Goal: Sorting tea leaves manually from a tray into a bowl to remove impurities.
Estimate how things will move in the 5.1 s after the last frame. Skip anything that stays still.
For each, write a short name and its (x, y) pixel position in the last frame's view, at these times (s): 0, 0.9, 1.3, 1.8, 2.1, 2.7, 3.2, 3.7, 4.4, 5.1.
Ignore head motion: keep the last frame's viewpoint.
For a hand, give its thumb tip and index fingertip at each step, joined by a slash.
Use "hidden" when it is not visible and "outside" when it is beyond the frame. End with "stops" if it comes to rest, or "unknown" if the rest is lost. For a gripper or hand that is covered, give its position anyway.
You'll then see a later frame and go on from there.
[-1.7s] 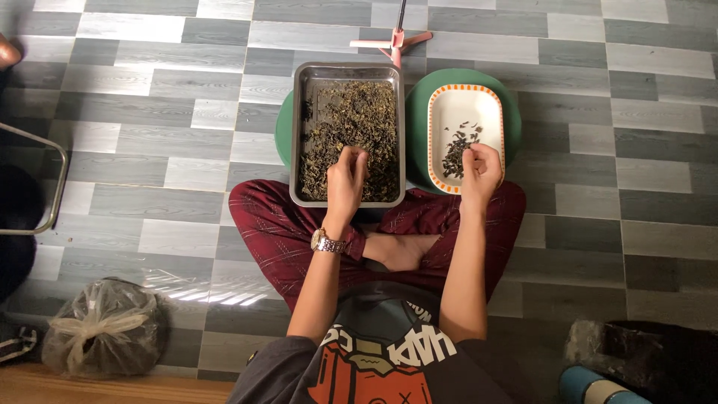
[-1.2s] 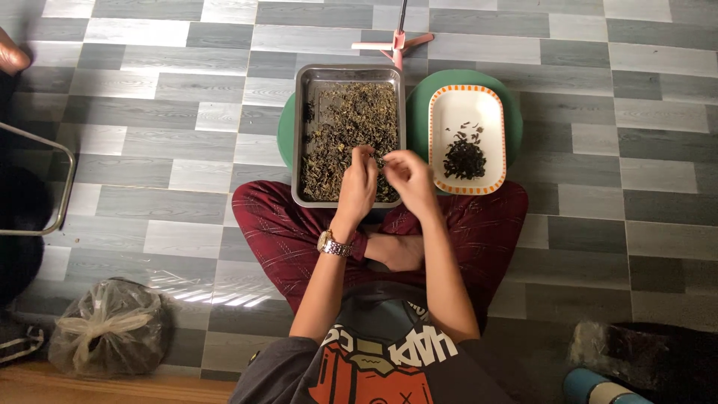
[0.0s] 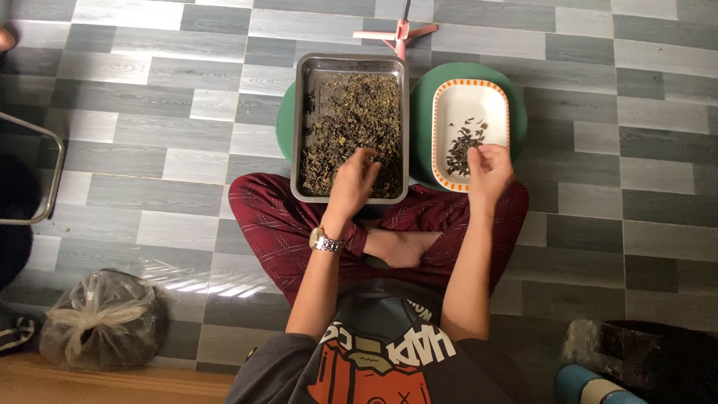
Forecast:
left hand: (378, 165)/(373, 154) (331, 135)/(338, 116) (343, 124)/(341, 115) (332, 115)/(341, 112) (333, 118)/(340, 110) (335, 116)/(341, 110) (342, 134)/(333, 132) (342, 151)/(339, 144) (330, 136)/(329, 129) (341, 134)/(332, 131)
right hand: (470, 148)/(479, 147) (467, 147)/(469, 147) stops

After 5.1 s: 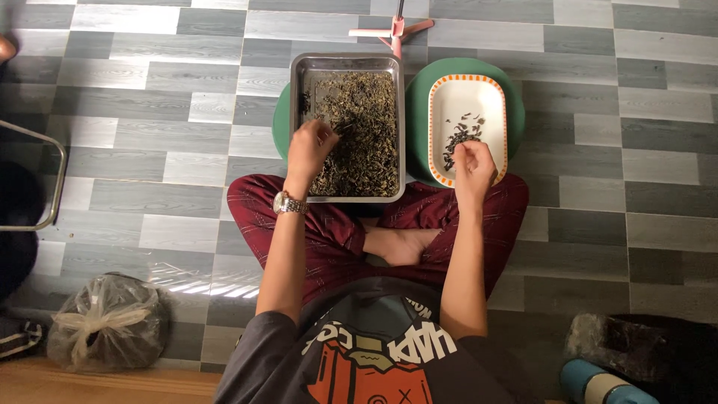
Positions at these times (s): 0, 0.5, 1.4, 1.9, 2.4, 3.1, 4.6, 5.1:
left hand: (336, 135)/(327, 132) (339, 142)/(335, 141) (339, 135)/(341, 128) (341, 154)/(337, 144) (355, 179)/(355, 162) (339, 139)/(336, 138) (363, 147)/(359, 147) (372, 181)/(366, 176)
right hand: (458, 146)/(460, 146) (458, 147)/(460, 146) (459, 147)/(461, 146) (420, 149)/(420, 149) (358, 177)/(359, 171) (430, 152)/(433, 146) (422, 149)/(422, 146) (374, 170)/(375, 169)

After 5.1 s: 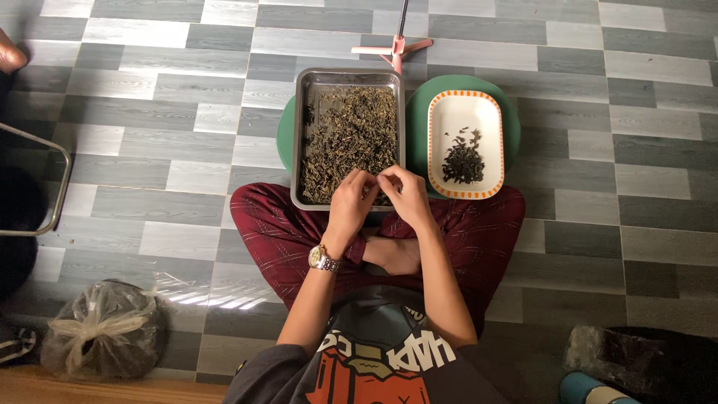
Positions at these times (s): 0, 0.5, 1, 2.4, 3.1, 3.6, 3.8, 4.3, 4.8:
left hand: (378, 186)/(372, 182) (378, 189)/(369, 185) (377, 189)/(370, 187) (399, 282)/(395, 283) (400, 287)/(392, 287) (401, 284)/(396, 285) (398, 287)/(391, 290) (398, 281)/(395, 285) (401, 283)/(396, 288)
right hand: (380, 177)/(381, 176) (391, 177)/(392, 171) (459, 162)/(465, 156) (468, 156)/(469, 153) stops

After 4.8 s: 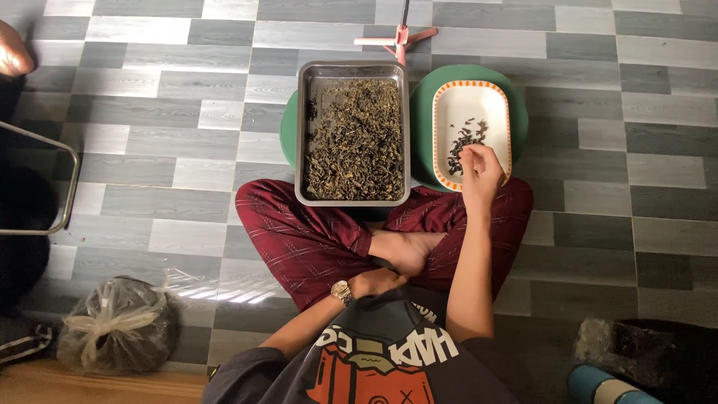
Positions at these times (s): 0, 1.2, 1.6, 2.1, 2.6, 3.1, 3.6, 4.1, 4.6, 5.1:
handful of dried tea leaves: hidden hidden hidden hidden hidden hidden (346, 124) (352, 135) (353, 140) (354, 147)
left hand: (404, 280)/(399, 284) (405, 278)/(391, 286) (398, 258)/(397, 257) (379, 140)/(379, 127) (376, 140)/(382, 119) (362, 136)/(373, 122) (361, 120)/(358, 116) (346, 120)/(356, 118) (346, 127)/(352, 125) (348, 139)/(353, 129)
right hand: (464, 150)/(466, 148) (463, 151)/(466, 148) (463, 151)/(466, 148) (461, 152)/(464, 148) (460, 151)/(462, 147) (460, 151)/(462, 147) (458, 152)/(459, 149) (454, 151)/(456, 148) (451, 152)/(453, 150) (448, 154)/(450, 152)

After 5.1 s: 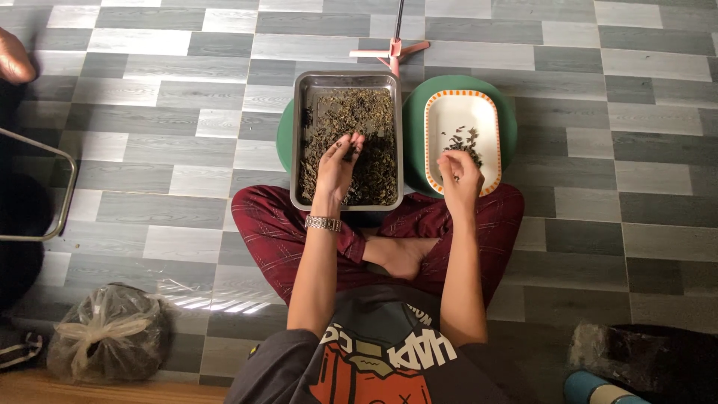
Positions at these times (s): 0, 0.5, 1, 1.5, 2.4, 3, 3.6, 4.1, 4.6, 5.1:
left hand: (344, 143)/(349, 134) (340, 146)/(347, 140) (325, 145)/(350, 135) (333, 147)/(351, 134) (344, 147)/(359, 139) (347, 147)/(363, 143) (351, 148)/(357, 145) (344, 150)/(353, 143) (345, 150)/(350, 141) (340, 147)/(350, 142)
right hand: (442, 157)/(444, 155) (437, 158)/(438, 155) (409, 158)/(409, 155) (350, 159)/(354, 147) (358, 160)/(362, 148) (360, 156)/(362, 149) (373, 149)/(371, 145) (387, 145)/(381, 145) (439, 133)/(429, 138) (444, 134)/(442, 130)

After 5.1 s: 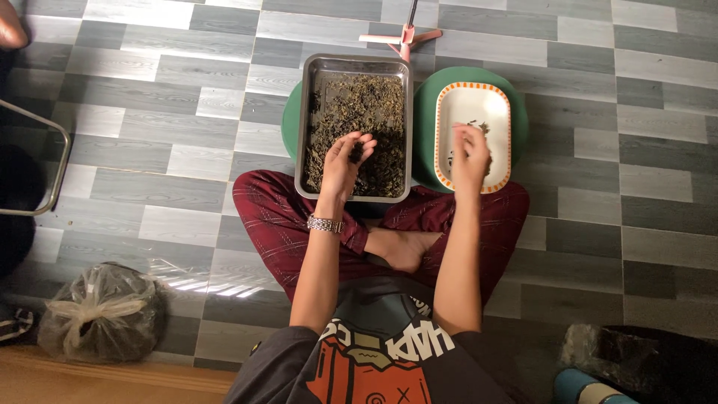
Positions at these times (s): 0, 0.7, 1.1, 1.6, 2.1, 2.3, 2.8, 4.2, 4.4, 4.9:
left hand: (349, 138)/(359, 133) (350, 138)/(364, 133) (350, 139)/(363, 132) (343, 137)/(356, 130) (332, 133)/(353, 130) (333, 133)/(353, 131) (345, 138)/(352, 128) (349, 141)/(352, 137) (355, 149)/(356, 139) (371, 154)/(364, 144)
right hand: (457, 132)/(455, 127) (368, 157)/(366, 136) (365, 154)/(365, 141) (372, 151)/(373, 139) (432, 139)/(432, 136) (466, 139)/(468, 136) (412, 143)/(414, 141) (365, 164)/(367, 153) stops

